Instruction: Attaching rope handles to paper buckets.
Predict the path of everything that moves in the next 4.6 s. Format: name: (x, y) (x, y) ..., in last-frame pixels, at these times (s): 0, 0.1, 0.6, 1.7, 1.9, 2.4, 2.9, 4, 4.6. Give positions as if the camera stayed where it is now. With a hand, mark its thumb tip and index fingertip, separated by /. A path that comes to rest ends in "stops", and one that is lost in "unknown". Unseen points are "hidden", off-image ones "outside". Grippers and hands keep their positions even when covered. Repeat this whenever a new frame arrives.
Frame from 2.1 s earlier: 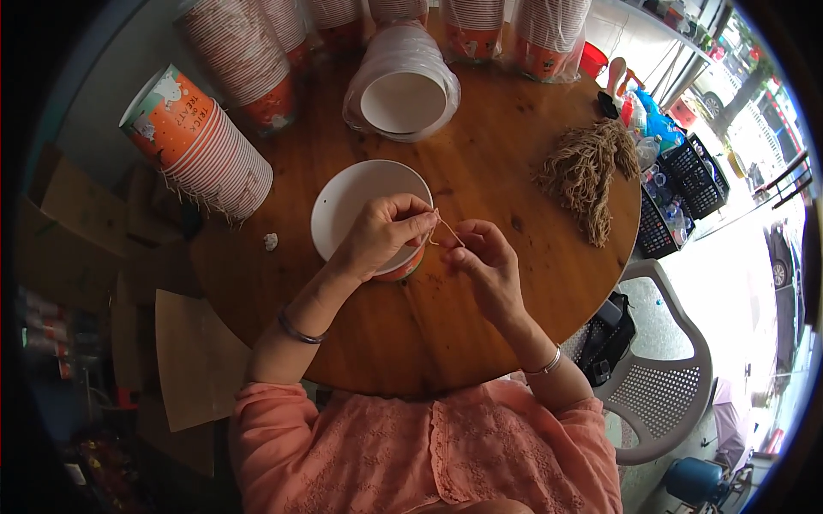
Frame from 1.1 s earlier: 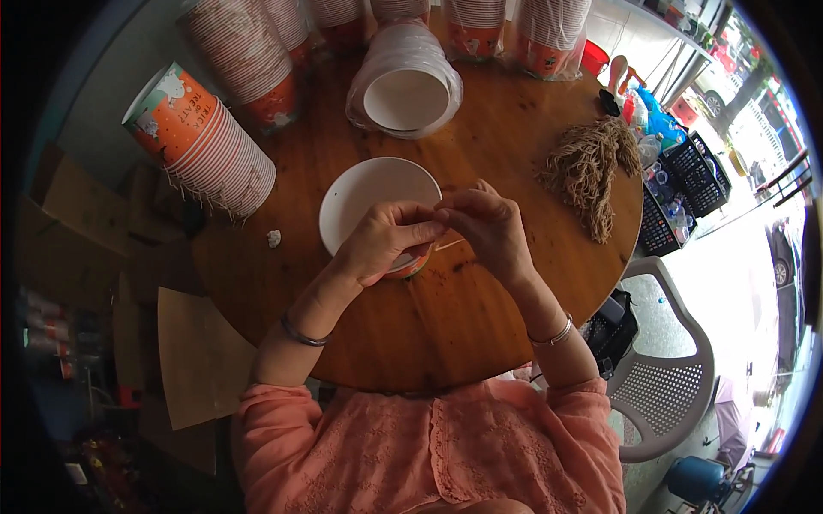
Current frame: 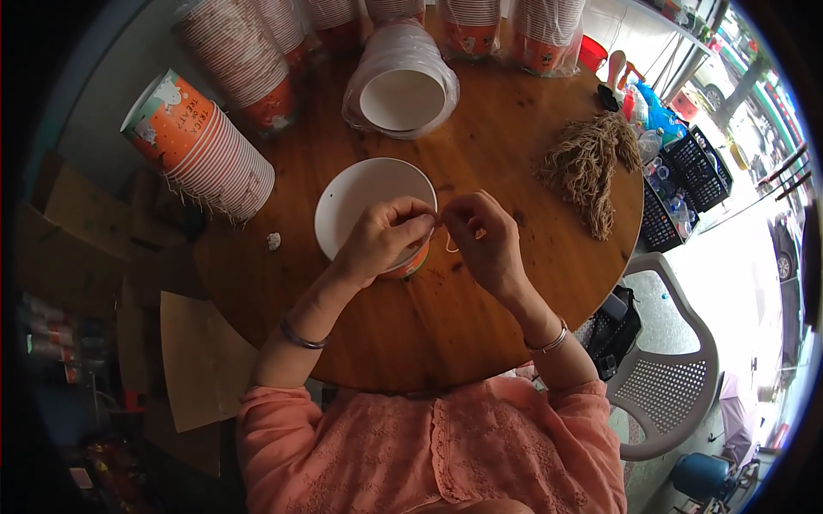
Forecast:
orange paper bucket: (375, 218) (375, 218) (375, 218) (375, 218) (375, 218) (375, 218) (375, 218) (452, 231) (354, 186)
piece of twine: (449, 243) (444, 240) (446, 238) (455, 229) (458, 226) (468, 240) (466, 262) (517, 236) (479, 229)
left hand: (431, 218)/(438, 217) (427, 214)/(438, 216) (425, 209)/(438, 208) (429, 215)/(432, 217) (431, 223)/(431, 221) (443, 229)/(442, 219) (456, 235)/(454, 231) (416, 276)/(422, 279) (447, 253)/(448, 222)
right hand: (449, 217)/(451, 211) (448, 216)/(448, 209) (463, 215)/(454, 207) (473, 216)/(471, 222) (484, 216)/(482, 221) (489, 217)/(487, 220) (502, 203)/(501, 197) (625, 181)/(616, 170) (528, 190)/(516, 184)

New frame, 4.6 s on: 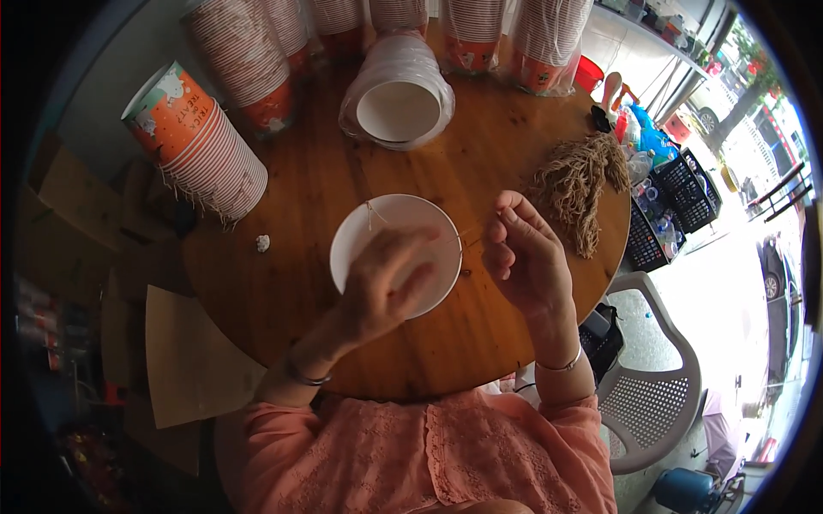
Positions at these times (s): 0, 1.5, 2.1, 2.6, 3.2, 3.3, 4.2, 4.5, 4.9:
orange paper bucket: (396, 256) (396, 256) (396, 256) (396, 256) (340, 192) (332, 205) (355, 210) (356, 211) (352, 217)
piece of twine: (465, 242) (390, 217) (388, 211) (386, 210) (419, 182) (398, 179) stops
left hand: (434, 264)/(436, 234) (379, 247)/(385, 248) (388, 255)/(384, 265) (390, 256)/(389, 253) (336, 235)/(336, 223) (350, 240)/(346, 230) (374, 253)/(367, 243) (377, 255)/(372, 244) (380, 263)/(382, 247)
right hand: (516, 206)/(504, 200) (413, 244)/(411, 244) (402, 264)/(402, 260) (406, 253)/(406, 252) (473, 206)/(471, 203) (446, 228)/(447, 224) (406, 253)/(408, 247) (406, 254)/(407, 246) (400, 258)/(399, 247)

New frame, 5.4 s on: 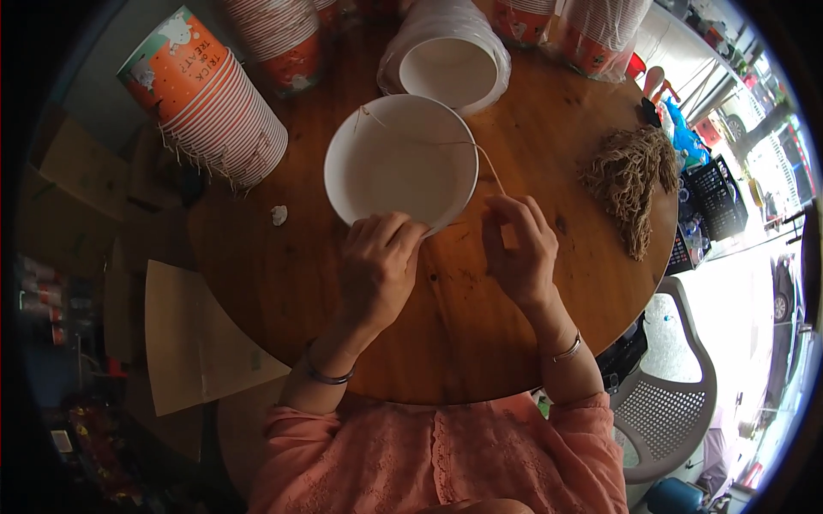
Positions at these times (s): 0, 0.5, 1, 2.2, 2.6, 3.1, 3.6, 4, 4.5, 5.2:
orange paper bucket: (401, 167) (418, 173) (412, 175) (456, 208) stops
piece of twine: (475, 146) (481, 186) (479, 203) (462, 223) (469, 219) (459, 225) (467, 239) (443, 212) (447, 259) (432, 224)
left hand: (418, 236)/(426, 229) (441, 247)/(437, 243) (445, 250)/(448, 230) (436, 247)/(435, 247) (451, 268)/(453, 270) (447, 261)/(447, 262) (450, 257)/(445, 254) (430, 228)/(426, 232) (437, 247)/(445, 245) (417, 224)/(424, 217)
right hand: (490, 215)/(490, 201) (459, 243)/(458, 224) (461, 246)/(454, 230) (478, 254)/(470, 246) (479, 246)/(472, 231) (470, 259)/(472, 242) (486, 238)/(491, 231) (491, 236)/(493, 226) (452, 241)/(435, 227) (443, 224)/(444, 220)

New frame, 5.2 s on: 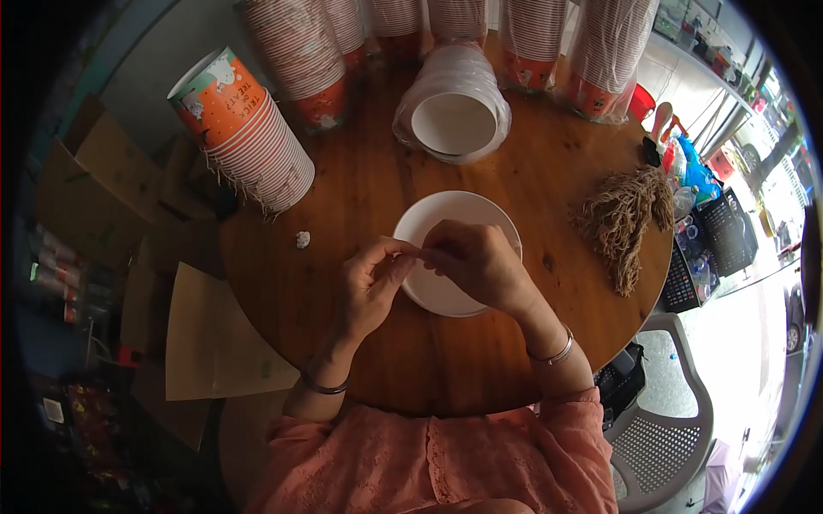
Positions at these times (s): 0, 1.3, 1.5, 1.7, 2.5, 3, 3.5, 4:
right hand: (430, 257)/(432, 254) (427, 267)/(428, 258) (432, 262)/(432, 256) (433, 259)/(432, 255) (432, 258)/(430, 256) (431, 260)/(430, 260) (415, 268)/(412, 259) (424, 251)/(426, 251)

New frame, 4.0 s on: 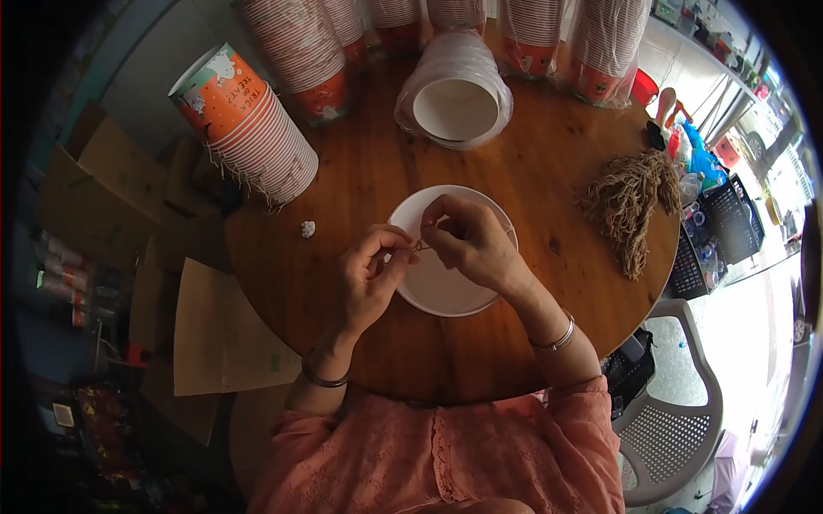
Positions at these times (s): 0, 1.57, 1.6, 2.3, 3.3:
orange paper bucket: (453, 251) (453, 251) (453, 251) (444, 227) (355, 156)
piece of twine: (423, 244) (482, 218) (482, 219) (489, 169) (380, 87)
left hand: (406, 252)/(410, 245) (429, 269)/(422, 269) (431, 270)/(423, 270) (391, 249)/(389, 239) (308, 183)/(307, 173)
right hand: (429, 233)/(430, 233) (540, 145)/(537, 139) (542, 145)/(538, 138) (510, 191)/(511, 200) (478, 187)/(471, 162)

